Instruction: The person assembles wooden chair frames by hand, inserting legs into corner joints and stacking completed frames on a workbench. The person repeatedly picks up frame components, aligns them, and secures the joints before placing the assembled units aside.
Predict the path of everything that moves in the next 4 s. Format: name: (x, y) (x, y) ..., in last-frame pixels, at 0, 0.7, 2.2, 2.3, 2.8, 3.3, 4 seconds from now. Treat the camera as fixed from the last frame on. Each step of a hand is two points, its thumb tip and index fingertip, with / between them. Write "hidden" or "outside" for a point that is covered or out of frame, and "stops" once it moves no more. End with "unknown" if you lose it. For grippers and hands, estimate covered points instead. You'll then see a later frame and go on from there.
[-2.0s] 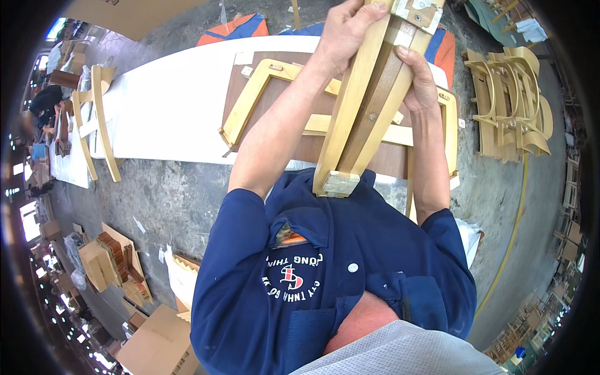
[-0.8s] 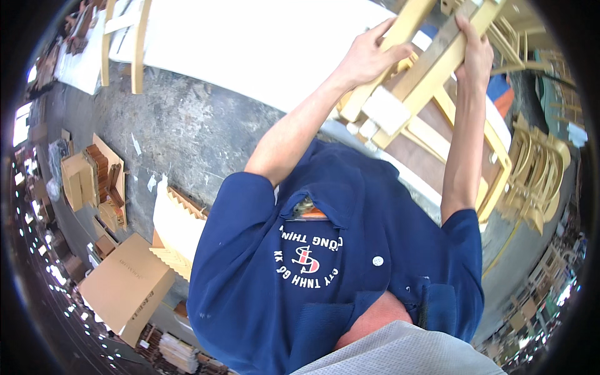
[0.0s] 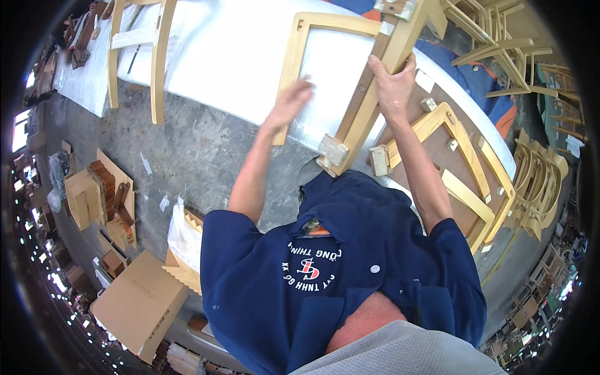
L-shaped light wooden frame piece: (292, 66) (292, 66) (275, 56) (258, 50) (207, 48) stops
L-shaped light wooden frame piece: (386, 73) (309, 66) (270, 53) (253, 48) (202, 47) stops
wooden gauge stick with taped end blocks: (366, 82) (231, 114) (375, 112) stops
left hand: (313, 93)/(308, 78) (235, 120)/(240, 118) (272, 92)/(256, 87) (258, 84)/(243, 83) (220, 66)/(204, 71) (221, 63)/(208, 71) (223, 63)/(214, 72)
right hand: (369, 56)/(398, 49) (295, 57)/(328, 41) (375, 104)/(392, 103) stops

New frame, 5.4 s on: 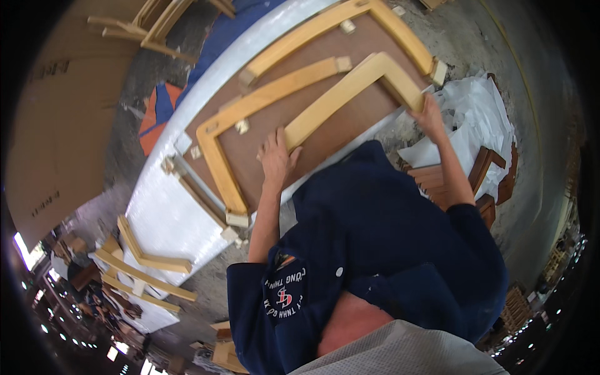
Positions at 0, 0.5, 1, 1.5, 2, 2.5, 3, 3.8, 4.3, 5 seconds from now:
L-shaped light wooden frame piece: (336, 97) (322, 16) (322, 22) (311, 27) (311, 27) (311, 27) (311, 27) (311, 27) (314, 27) (328, 70)
L-shaped light wooden frame piece: hidden (330, 103) (330, 103) (326, 110) (282, 53) (246, 97) (249, 97) stops
left hand: (299, 150)/(281, 129) (279, 58)/(265, 42) (296, 56)/(278, 32) (344, 111)/(328, 95) (290, 68)/(243, 61) (240, 167)/(212, 176) (238, 168)/(209, 178) (216, 133)/(196, 136) (293, 47)/(285, 33) (201, 185)/(185, 191)
right hand: (410, 111)/(423, 95) (395, 40)/(407, 32) (395, 40)/(411, 33) (379, 113)/(376, 101) (303, 94)/(297, 73) (316, 81)/(310, 60) (293, 87)/(284, 66) (291, 91)/(278, 70) (334, 69)/(335, 56) (369, 8)/(361, 5)

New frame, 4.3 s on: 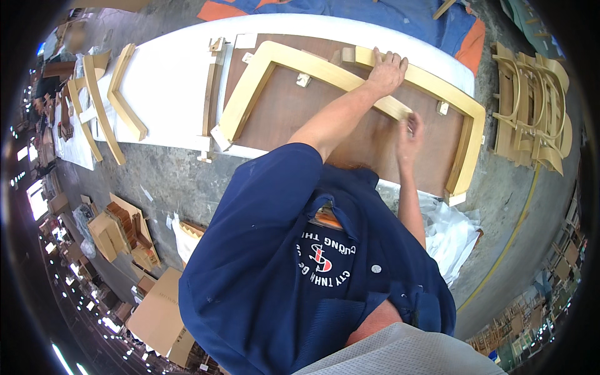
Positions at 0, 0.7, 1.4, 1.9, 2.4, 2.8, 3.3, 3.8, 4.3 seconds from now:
wooden gauge stick with taped end blocks: (210, 98) (210, 98) (249, 85) (315, 113) (446, 187) (447, 203) (438, 207) (416, 204) (399, 179)
L-shaped light wooden frame piece: (424, 80) (402, 118) (265, 126) (349, 137) (468, 208) (469, 221) (443, 228) (427, 230) (413, 192)
L-shaped light wooden frame piece: (333, 74) (333, 74) (333, 74) (333, 74) (331, 66) (340, 67) (311, 57) (411, 136) (394, 148)
left hand: (395, 73)/(402, 59) (223, 87)/(205, 79) (231, 121)/(228, 89) (296, 133)/(314, 98) (307, 50)/(300, 63) (315, 36)/(309, 41) outside (459, 145)/(470, 103) (453, 136)/(465, 101)
right hand: (402, 119)/(413, 111) (476, 125)/(473, 115) (287, 101)/(298, 43) (366, 94)/(395, 51) (448, 186)/(487, 183) (454, 203)/(494, 195) (482, 210)/(497, 168) (481, 203)/(495, 134) (471, 164)/(470, 118)

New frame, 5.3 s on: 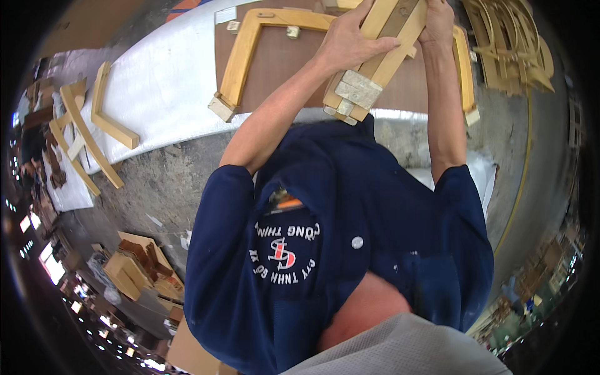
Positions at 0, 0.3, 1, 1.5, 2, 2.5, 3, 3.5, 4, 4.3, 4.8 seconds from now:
wooden gauge stick with taped end blocks: (389, 36) (333, 29) (163, 92) (129, 101) (84, 138) (103, 215) (126, 234) (115, 158) (194, 68) (192, 71) (191, 94)
L-shaped light wooden frame piece: (403, 47) (351, 29) (174, 84) (136, 92) (91, 117) (100, 127) (115, 123) (110, 130) stops
L-shaped light wooden frame piece: (366, 37) (299, 36) (112, 147) (108, 132) stops
left hand: (396, 39)/(385, 1) (335, 3)/outside (111, 156)/(116, 141) (104, 136)/(111, 125) (111, 142)/(111, 124) (120, 204)/(125, 200) (143, 225)/(146, 226) (140, 156)/(136, 146) (212, 78)/(208, 74) (211, 83)/(201, 78) (233, 183)/(236, 183)
right hand: outside outside (144, 55)/(158, 34) (113, 77)/(126, 55) (80, 115)/(84, 98) (86, 134)/(84, 119) (101, 129)/(97, 112) (156, 77)/(160, 61) (244, 95)/(244, 76) (250, 86)/(240, 72) (251, 155)/(243, 152)

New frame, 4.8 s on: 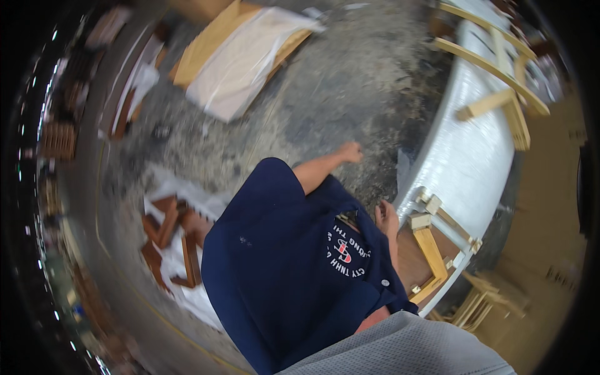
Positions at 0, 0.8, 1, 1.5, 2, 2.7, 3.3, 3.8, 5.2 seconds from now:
white foam wrapping sheet: (246, 64) (246, 64) (246, 64) (246, 64) (245, 72) (339, 25) outside outside hidden
left hand: (361, 156)/(357, 153) (241, 171)/(242, 174) (232, 151)/(234, 155) (230, 146)/(230, 148) (228, 144)/(228, 147) (204, 127)/(205, 129) (290, 5)/(281, 3) outside outside
right hand: (376, 208)/(382, 202) (306, 124)/(312, 124) (289, 106)/(296, 107) (243, 82)/(236, 76) (249, 99)/(249, 99) outside outside outside unknown

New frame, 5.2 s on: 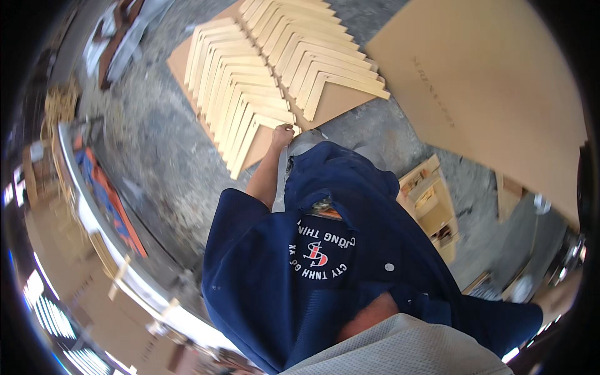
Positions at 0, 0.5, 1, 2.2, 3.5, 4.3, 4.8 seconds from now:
left hand: (291, 131)/(292, 129) (321, 186)/(321, 185) (292, 199)/(291, 193) (224, 180)/(225, 177) (236, 173)/(230, 167) (238, 162)/(233, 158) (233, 162)/(223, 156)

